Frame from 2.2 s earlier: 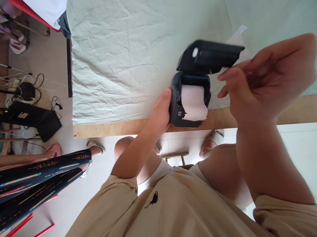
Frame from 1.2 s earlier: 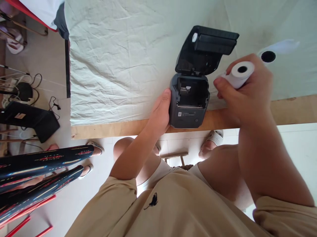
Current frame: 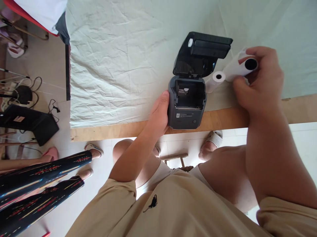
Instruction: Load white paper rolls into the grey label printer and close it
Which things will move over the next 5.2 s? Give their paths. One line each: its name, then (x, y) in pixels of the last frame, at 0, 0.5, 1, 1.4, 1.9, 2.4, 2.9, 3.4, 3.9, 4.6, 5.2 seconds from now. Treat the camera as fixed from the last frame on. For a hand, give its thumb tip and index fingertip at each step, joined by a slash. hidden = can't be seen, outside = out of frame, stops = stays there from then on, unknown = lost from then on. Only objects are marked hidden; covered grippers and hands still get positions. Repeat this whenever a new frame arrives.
grey label printer: (188, 95) (188, 95) (187, 95) (187, 97) (188, 96) (188, 99) (188, 102) (185, 103) (190, 101) (190, 97) (187, 102)
white paper roll with wide black core: (242, 68) (245, 69) (220, 80) (191, 94) (188, 101) hidden hidden hidden hidden hidden hidden
left hand: (169, 85)/(176, 97) (169, 86)/(176, 98) (169, 86)/(177, 96) (179, 92)/(182, 94) (190, 114)/(178, 91) (186, 114)/(179, 89) (185, 98)/(181, 92) (179, 116)/(176, 91) (186, 99)/(183, 95) (183, 94)/(186, 90) (160, 90)/(179, 92)

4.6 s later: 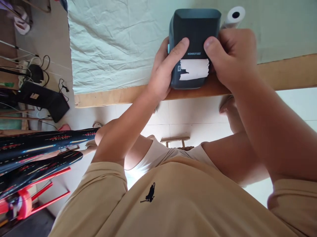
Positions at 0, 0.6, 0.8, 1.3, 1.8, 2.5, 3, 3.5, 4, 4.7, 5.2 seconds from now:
grey label printer: (193, 49) (188, 53) (190, 53) (192, 50) (192, 51) (192, 50) (192, 50) (191, 49) (190, 46) (190, 46) (191, 49)
white paper roll with small core: (233, 18) (233, 18) (233, 18) (233, 18) (233, 18) (233, 18) (230, 39) (198, 41) (193, 45) (189, 40) (191, 55)
white paper roll with wide black core: hidden hidden hidden (195, 54) (219, 36) outside stops
left hand: (183, 33)/(189, 39) (157, 32)/(182, 46) (164, 31)/(181, 46) (173, 34)/(181, 50) (167, 41)/(180, 48) (167, 39)/(177, 51) (169, 40)/(179, 49) (168, 35)/(181, 54) (167, 27)/(183, 50) (162, 26)/(182, 46) (192, 60)/(183, 44)
right hand: (196, 44)/(219, 59) (190, 62)/(220, 64) (190, 60)/(227, 56) (201, 55)/(200, 51) unknown

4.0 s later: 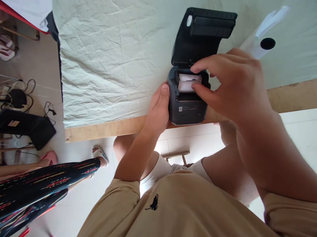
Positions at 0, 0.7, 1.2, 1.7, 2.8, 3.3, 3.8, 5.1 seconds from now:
grey label printer: (189, 88) (188, 87) (189, 89) (190, 92) (192, 94) (191, 94) (190, 90) (188, 88)
white paper roll with small core: (190, 83) (191, 90) (190, 93) hidden hidden hidden hidden hidden
left hand: (167, 76)/(181, 88) (161, 74)/(180, 86) (192, 100)/(180, 82) (199, 103)/(177, 75) (187, 82)/(186, 83) (187, 79)/(189, 78) (165, 73)/(182, 74) (164, 77)/(178, 93)
right hand: (199, 82)/(190, 77) (218, 88)/(210, 82) (219, 85)/(221, 71) (203, 90)/(201, 62) (199, 100)/(200, 67) (197, 99)/(199, 66) (206, 94)/(204, 67) unknown

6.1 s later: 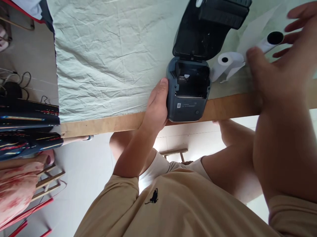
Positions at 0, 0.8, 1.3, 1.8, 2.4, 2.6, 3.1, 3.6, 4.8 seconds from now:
grey label printer: (189, 82) (189, 82) (189, 82) (189, 82) (191, 83) (190, 83) (189, 83) (192, 84) (190, 89)
white paper roll with wide black core: (266, 44) (261, 55) (259, 57) (236, 66) (195, 83) (195, 86) (193, 87) (195, 90) hidden
left hand: (161, 68)/(177, 85) (163, 65)/(178, 84) (164, 65)/(178, 84) (161, 68)/(175, 86) (168, 65)/(179, 86) (169, 67)/(180, 88) (186, 85)/(179, 79) (191, 90)/(182, 79) (180, 69)/(185, 78)
right hand: (245, 62)/(275, 23) (239, 71)/(255, 40) (238, 76)/(255, 38) unknown

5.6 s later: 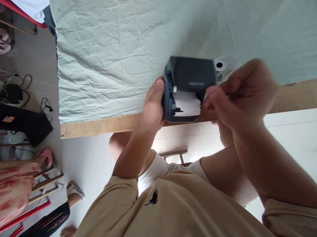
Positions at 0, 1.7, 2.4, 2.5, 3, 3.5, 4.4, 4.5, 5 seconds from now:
white paper roll with small core: (219, 67) (219, 67) (217, 67) (218, 67) (200, 78) (187, 91) hidden hidden hidden
white paper roll with wide black core: (187, 96) (295, 35) (265, 50) stops
left hand: (156, 68)/(174, 82) (160, 77)/(175, 86) (169, 69)/(178, 86) (163, 74)/(177, 87) (161, 73)/(176, 88) (160, 70)/(177, 88) (191, 92)/(180, 79) (182, 79)/(178, 79) (183, 80)/(182, 82)
right hand: (202, 86)/(232, 93) (252, 51)/(272, 39) (211, 78)/(217, 46) (206, 80)/(213, 57) (197, 85)/(194, 67) (191, 103)/(190, 106) (189, 92)/(195, 62) (193, 94)/(194, 65) (191, 97)/(194, 67)

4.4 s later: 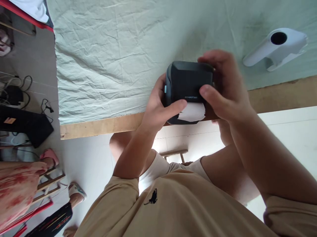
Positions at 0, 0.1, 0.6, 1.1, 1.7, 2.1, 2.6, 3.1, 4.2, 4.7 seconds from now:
white paper roll with small core: hidden hidden hidden hidden hidden (188, 86) (191, 91) (242, 60) hidden (225, 61)
white paper roll with wide black core: (266, 48) (266, 48) (266, 48) (266, 48) (266, 48) (266, 48) (266, 48) (266, 48) hidden (188, 90)
left hand: (191, 92)/(179, 79) (181, 79)/(177, 79) (183, 80)/(181, 82) (181, 79)/(182, 79) (162, 74)/(173, 86) (158, 76)/(175, 84) (166, 74)/(181, 84) (162, 76)/(177, 82) (161, 76)/(177, 84) (161, 70)/(175, 84)
right hand: (189, 92)/(194, 61) (193, 94)/(193, 65) (191, 96)/(193, 67) (191, 94)/(192, 66) (191, 104)/(193, 63) (225, 59)/(226, 64) (190, 99)/(187, 83) (210, 72)/(226, 61) unknown

